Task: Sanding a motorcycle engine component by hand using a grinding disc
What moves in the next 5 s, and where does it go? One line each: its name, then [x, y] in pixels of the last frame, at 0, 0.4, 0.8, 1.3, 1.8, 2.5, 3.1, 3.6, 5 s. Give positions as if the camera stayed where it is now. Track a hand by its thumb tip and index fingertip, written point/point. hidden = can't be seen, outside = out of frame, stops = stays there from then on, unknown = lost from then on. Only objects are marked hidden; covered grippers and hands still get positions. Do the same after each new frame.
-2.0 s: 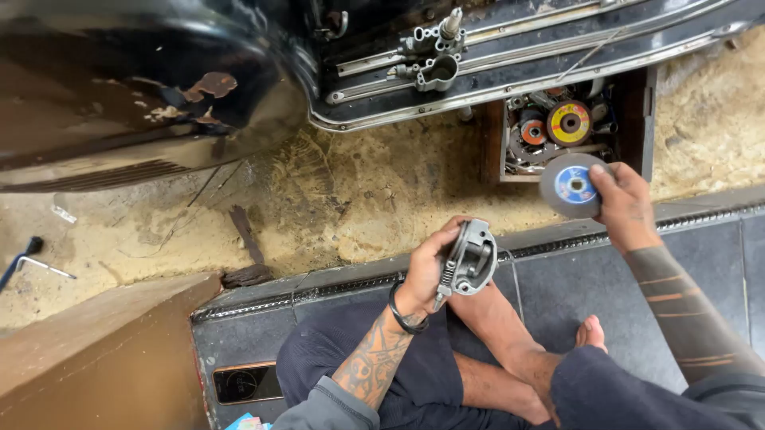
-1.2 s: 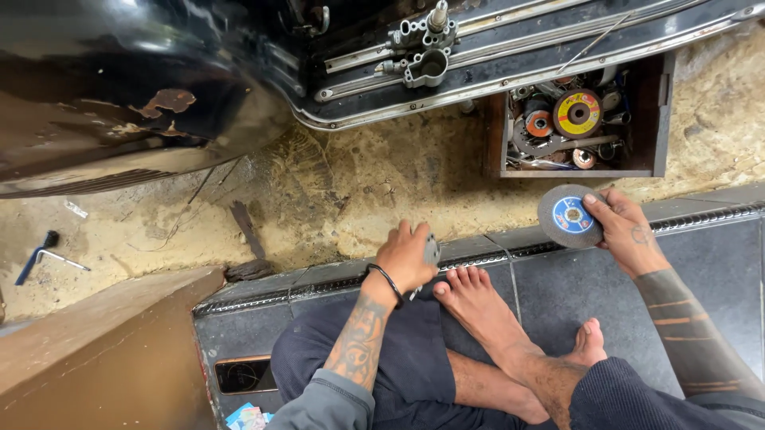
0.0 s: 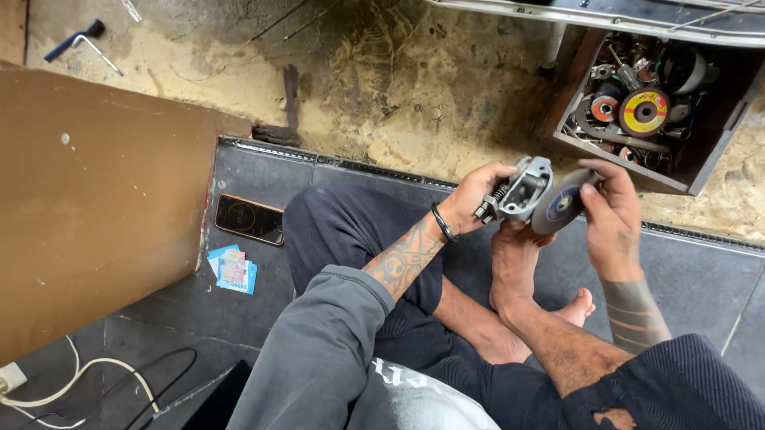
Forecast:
grey metal engine component: [521, 190] [505, 172] [522, 174] [518, 168] [497, 161] [497, 158] [509, 152] [509, 149] [493, 149]
grey grinding disc with blue label: [563, 202] [527, 175] [545, 163] [538, 150] [516, 158] [514, 175] [546, 168] [545, 164] [537, 167]
left hand: [514, 169]/[525, 178] [508, 137]/[530, 139] [518, 142]/[543, 138] [508, 139]/[533, 131] [500, 131]/[519, 121] [501, 129]/[530, 119] [507, 138]/[524, 110] [507, 134]/[524, 106] [477, 121]/[512, 120]
right hand: [582, 192]/[580, 167] [491, 208]/[528, 131] [524, 178]/[546, 120] [523, 171]/[534, 116] [501, 181]/[506, 121] [488, 212]/[493, 154] [534, 180]/[537, 136] [554, 166]/[532, 143] [545, 189]/[522, 162]

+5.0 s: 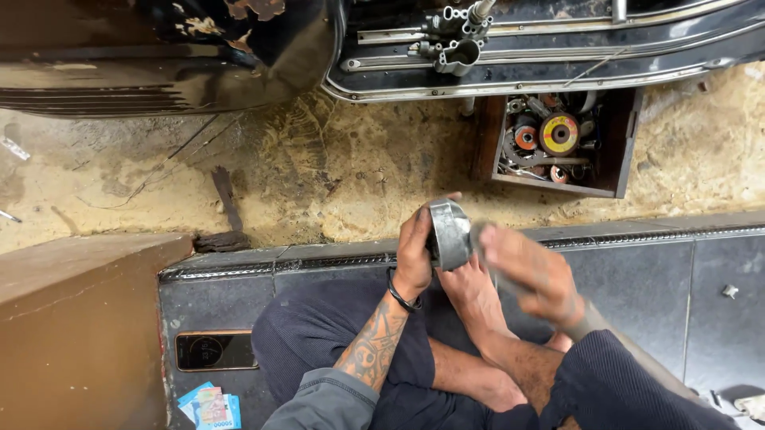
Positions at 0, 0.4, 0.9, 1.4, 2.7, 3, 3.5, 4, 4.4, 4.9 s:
grey metal engine component: [448, 234] [449, 237] [451, 244] [456, 248] [450, 225] [449, 225] [441, 225] [446, 232] [446, 231] [449, 238]
grey grinding disc with blue label: [497, 259] [493, 270] [489, 245] [496, 233] [494, 231] [492, 234] [487, 249] [488, 251] [482, 250] [481, 256]
left hand: [427, 212]/[458, 202] [432, 212]/[458, 199] [437, 214]/[457, 213] [449, 217]/[466, 211] [437, 207]/[447, 204] [437, 204]/[444, 201] [437, 207]/[444, 192] [434, 211]/[447, 199] [433, 212]/[440, 202] [435, 211]/[458, 211]
right hand: [511, 280]/[482, 256] [517, 322]/[479, 276] [524, 299]/[478, 242] [512, 234]/[481, 216] [502, 271]/[479, 223] [512, 280]/[481, 225] [506, 274]/[471, 245] [499, 277]/[475, 244] [459, 294]/[472, 236] [463, 304]/[469, 240]

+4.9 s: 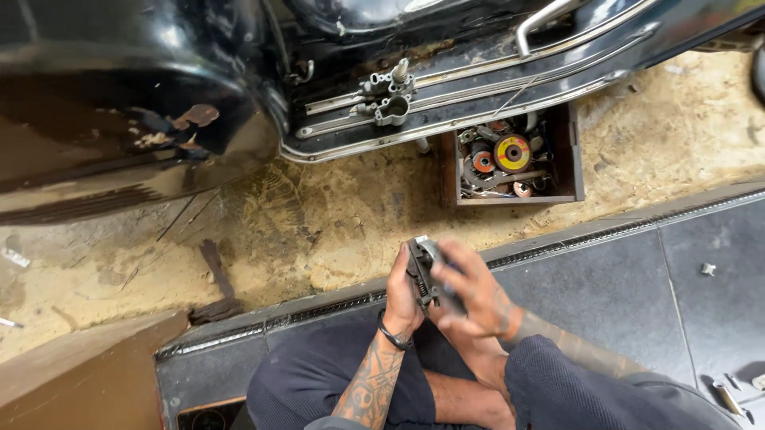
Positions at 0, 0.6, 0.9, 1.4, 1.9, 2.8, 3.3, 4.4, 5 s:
grey grinding disc with blue label: [447, 281] [441, 287] [435, 280] [438, 286] [436, 283] [436, 273] [431, 284] [439, 266] [442, 270]
right hand: [441, 330]/[432, 268] [434, 333]/[414, 294] [431, 326]/[409, 294] [434, 327]/[412, 290] [431, 328]/[409, 286] [432, 315]/[412, 270] [426, 328]/[405, 287] [434, 309]/[415, 258] [435, 314]/[417, 265]

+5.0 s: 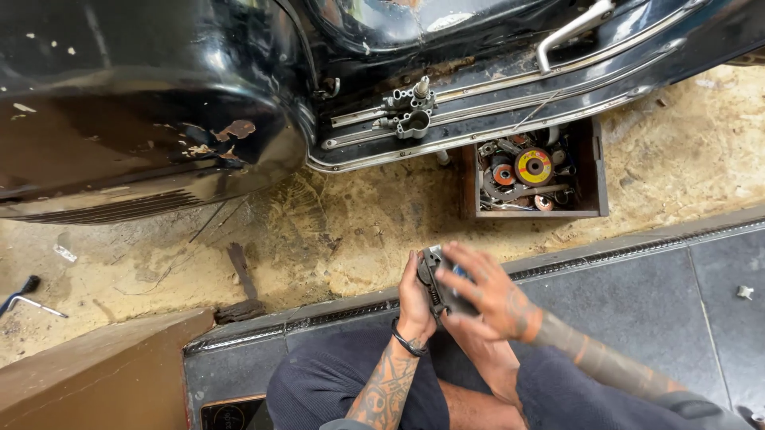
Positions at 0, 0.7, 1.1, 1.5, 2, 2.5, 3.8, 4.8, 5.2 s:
grey grinding disc with blue label: [459, 279] [446, 290] [454, 272] [455, 277] [461, 267] [453, 283] [453, 268] [451, 282] [448, 283]
left hand: [413, 252]/[437, 248] [421, 250]/[431, 254] [419, 250]/[444, 248] [418, 247]/[439, 245] [425, 248]/[442, 248] [424, 245]/[442, 248] [429, 246]/[447, 248] [424, 243]/[442, 244] [424, 241]/[444, 245]
right hand: [450, 323]/[434, 273] [439, 329]/[421, 290] [446, 302]/[435, 258] [449, 308]/[435, 261] [452, 289]/[439, 246] [451, 321]/[432, 276] [450, 290]/[439, 248] [446, 317]/[428, 271] [443, 322]/[424, 277]

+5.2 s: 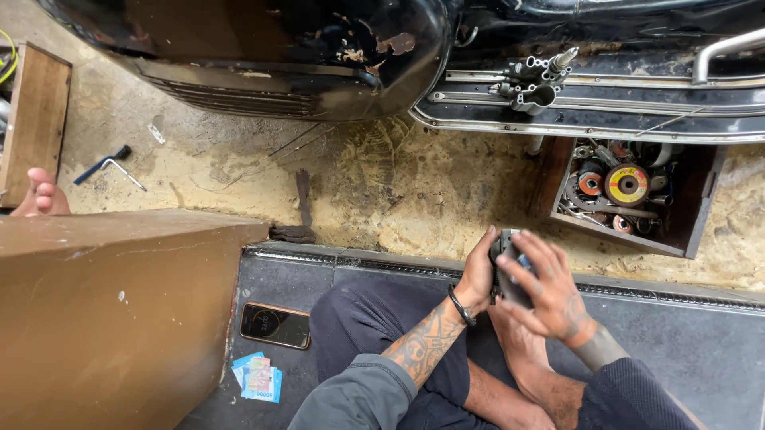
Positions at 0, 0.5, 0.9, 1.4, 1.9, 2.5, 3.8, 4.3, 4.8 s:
grey metal engine component: [501, 259] [503, 260] [504, 263] [500, 255] [496, 261] [489, 256] [502, 243] [509, 256] [512, 260]
grey grinding disc with blue label: [519, 271] [525, 270] [527, 269] [519, 276] [537, 261] [532, 263] [521, 283] [538, 276] [548, 276]
left hand: [498, 225]/[517, 235] [496, 227]/[514, 233] [494, 228]/[513, 236] [498, 228]/[515, 239] [481, 230]/[503, 233] [472, 227]/[503, 231] [486, 239]/[509, 235] [496, 237]/[512, 230] [494, 236]/[514, 232]
right hand: [500, 306]/[497, 258] [506, 301]/[505, 254] [512, 298]/[509, 249] [497, 311]/[495, 266] [521, 290]/[517, 245] [507, 293]/[509, 252] [495, 318]/[497, 270] [515, 300]/[518, 255] [526, 296]/[525, 255]

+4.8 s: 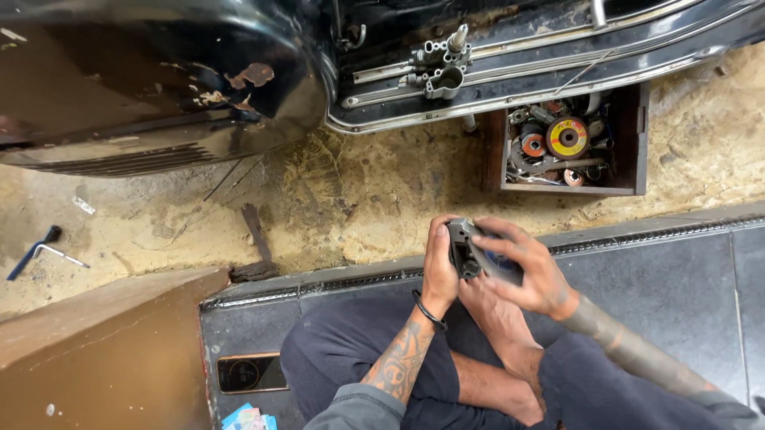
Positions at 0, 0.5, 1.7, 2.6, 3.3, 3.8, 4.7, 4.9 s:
grey metal engine component: [464, 247] [467, 247] [470, 256] [471, 258] [471, 262] [473, 263] [481, 264] [482, 264]
grey grinding disc with blue label: [497, 257] [496, 247] [525, 209] [513, 257] [514, 265] [519, 259] [526, 265] [526, 259]
left hand: [440, 228]/[460, 218] [445, 232]/[462, 216] [444, 243]/[471, 224] [459, 266]/[475, 232] [463, 269]/[478, 236] [463, 265]/[479, 235] [478, 266]/[492, 238] [477, 263]/[490, 237]
right hand: [482, 283]/[472, 241] [484, 268]/[475, 223] [534, 200]/[512, 187] [507, 294]/[486, 252] [515, 309]/[492, 272] [514, 298]/[491, 261] [522, 308]/[496, 268] [522, 299]/[495, 262]

